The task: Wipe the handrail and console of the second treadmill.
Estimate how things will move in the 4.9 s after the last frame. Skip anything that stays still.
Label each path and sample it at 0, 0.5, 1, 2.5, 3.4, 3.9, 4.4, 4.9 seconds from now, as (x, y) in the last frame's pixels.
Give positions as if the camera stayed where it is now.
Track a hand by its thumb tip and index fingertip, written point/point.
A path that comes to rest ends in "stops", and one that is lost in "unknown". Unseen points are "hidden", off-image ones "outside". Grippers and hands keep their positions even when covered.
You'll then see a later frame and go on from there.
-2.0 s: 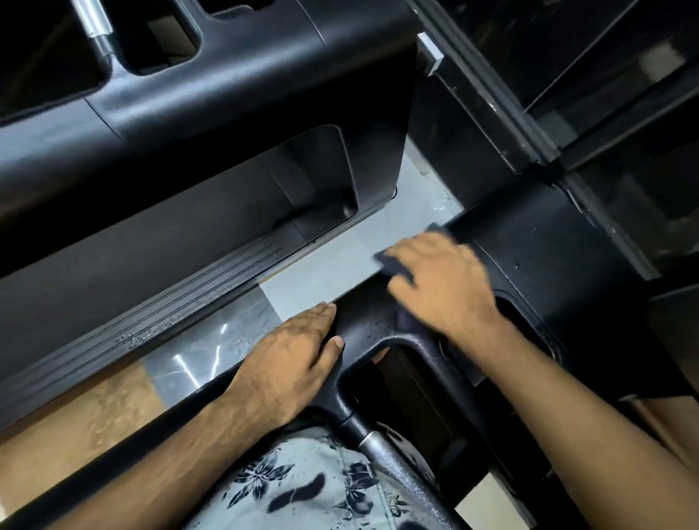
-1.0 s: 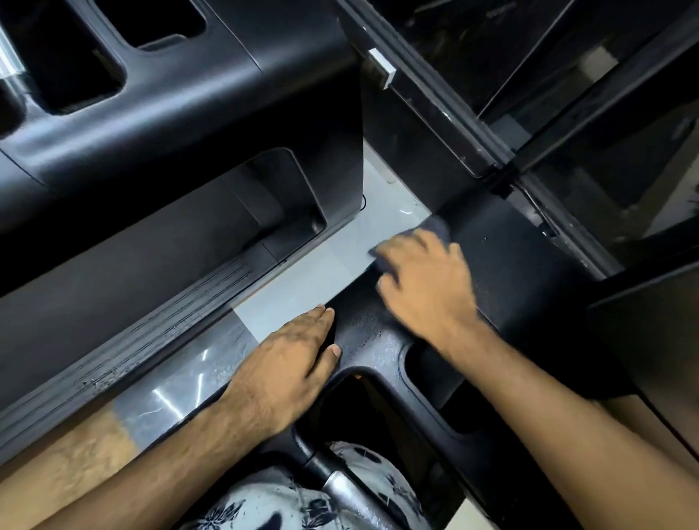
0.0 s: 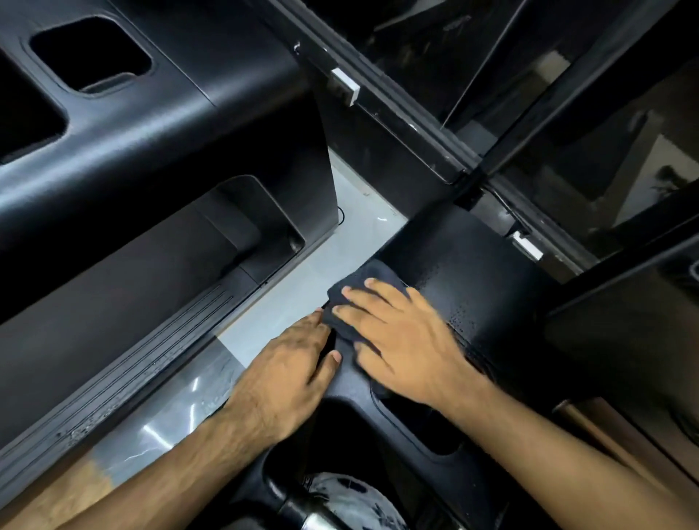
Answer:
dark navy cloth with green patch: (366, 301) (414, 252) (453, 219) (478, 322) (485, 326) (491, 395) (481, 456) (411, 428)
left hand: (343, 346)/(336, 301) (361, 331)/(356, 283) (381, 305)/(378, 263) (397, 319)/(402, 275) (396, 343)/(403, 294) (378, 368)/(383, 313) (344, 419)/(350, 362) (324, 425)/(332, 366)
right hand: (376, 323)/(363, 286) (388, 278)/(381, 249) (418, 232)/(417, 214) (488, 322)/(511, 294) (481, 344)/(510, 314) (441, 400)/(484, 356) (441, 457)/(483, 404) (385, 470)/(380, 397)

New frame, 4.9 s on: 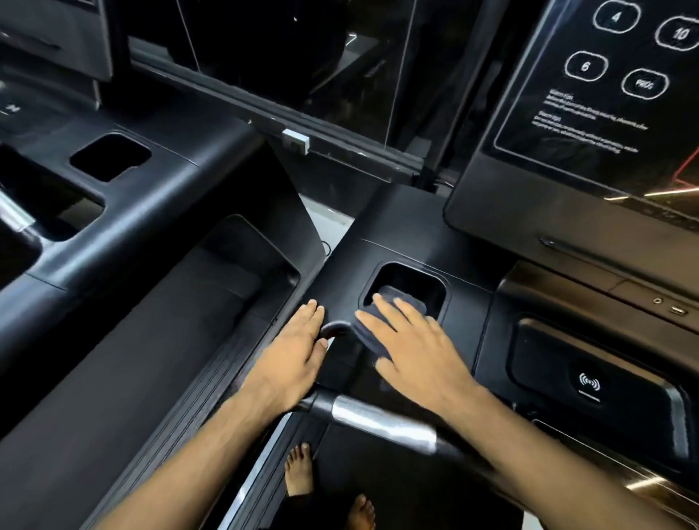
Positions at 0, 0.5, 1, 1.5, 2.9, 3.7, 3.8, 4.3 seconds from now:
dark navy cloth with green patch: (388, 322) (348, 290) (370, 285) (366, 300) (386, 310) (375, 287) (367, 286) (387, 317)
left hand: (325, 334)/(320, 298) (317, 323)/(317, 291) (316, 308)/(319, 279) (332, 297)/(331, 269) (338, 299)/(339, 271) stops
right hand: (380, 357)/(360, 309) (343, 299)/(346, 260) (357, 286)/(371, 254) (355, 286)/(371, 289) (405, 310)/(401, 306) (373, 277)/(378, 273) (355, 275)/(368, 274) (418, 321)/(408, 324)

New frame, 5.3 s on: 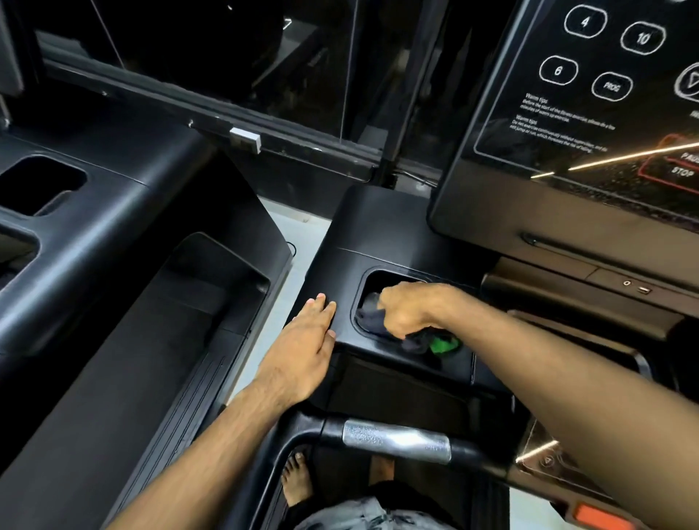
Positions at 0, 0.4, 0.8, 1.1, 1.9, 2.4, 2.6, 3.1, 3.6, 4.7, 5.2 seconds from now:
dark navy cloth with green patch: (402, 328) (370, 339) (380, 351) (405, 372) (367, 345) (387, 359) (353, 350) (355, 349) (388, 356) (327, 426) (444, 435)
left hand: (330, 326)/(332, 294) (315, 344)/(319, 313) (306, 375)/(300, 340) (314, 393)/(303, 356) (308, 409)/(301, 370) (300, 414)/(291, 376) (290, 422)/(282, 383) (283, 435)/(272, 395) (289, 438)/(277, 397) (280, 473)/(279, 420) (286, 471)/(288, 419)
right hand: (408, 328)/(401, 328) (387, 373)/(347, 325) (402, 380)/(362, 367) (442, 402)/(399, 390) (398, 391)/(368, 379) (419, 392)/(395, 386) (373, 384)/(368, 385) (376, 386)/(358, 376) (426, 395)/(403, 393) (327, 455)/(339, 429) (420, 474)/(424, 426)

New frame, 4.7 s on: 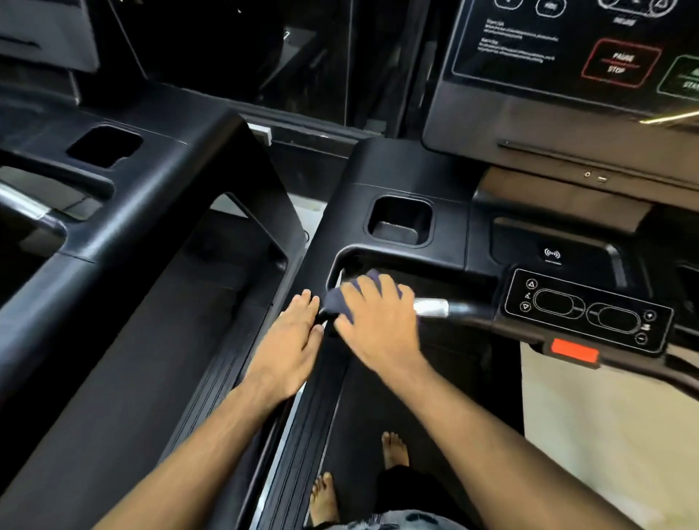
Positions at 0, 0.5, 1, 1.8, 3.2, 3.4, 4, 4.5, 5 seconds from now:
dark navy cloth with green patch: (352, 295) (444, 295) (381, 304) (365, 307) (429, 362) (432, 327) (369, 335) (321, 393) (306, 390)
left hand: (318, 322)/(314, 290) (323, 320)/(321, 289) (324, 321)/(324, 289) (318, 321)/(319, 289) (318, 325)/(322, 291) (318, 327)/(324, 291) (310, 333)/(322, 297) (302, 344)/(311, 308) (302, 357)/(300, 328)
right hand: (353, 313)/(361, 300) (427, 327)/(428, 291) (412, 337)/(365, 323) (379, 327)/(347, 287) (429, 353)/(444, 347) (442, 318)/(459, 314) (370, 326)/(398, 317) (307, 383)/(309, 348) (307, 358)/(320, 341)

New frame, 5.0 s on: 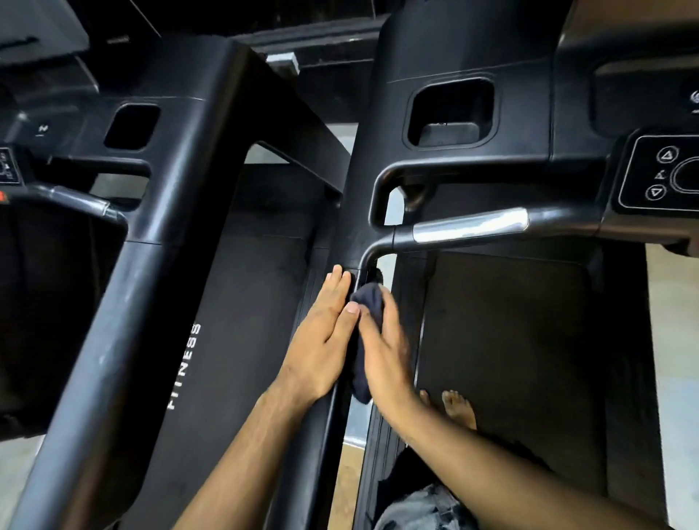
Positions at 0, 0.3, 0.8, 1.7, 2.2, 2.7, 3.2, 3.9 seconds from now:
dark navy cloth with green patch: (367, 333) (371, 316) (374, 323) (363, 384) (342, 455) (344, 492) (342, 507) outside
left hand: (352, 303)/(346, 273) (354, 311)/(345, 279) (348, 323)/(342, 291) (332, 391)/(329, 352) (320, 442)/(318, 396) (311, 495)/(311, 441) outside/(302, 480) outside
right hand: (360, 303)/(373, 282) (362, 301)/(370, 280) (371, 302)/(369, 285) (355, 375)/(354, 351) (340, 442)/(345, 398) (336, 483)/(335, 445) (340, 493)/(338, 453) outside/(320, 524)

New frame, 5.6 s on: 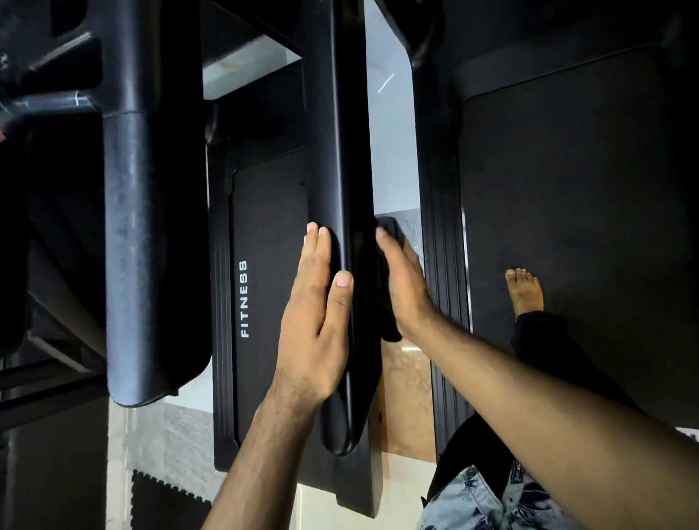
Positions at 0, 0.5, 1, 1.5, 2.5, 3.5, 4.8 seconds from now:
dark navy cloth with green patch: hidden (387, 271) (383, 223) (379, 148) (382, 87) (244, 296) (334, 349)

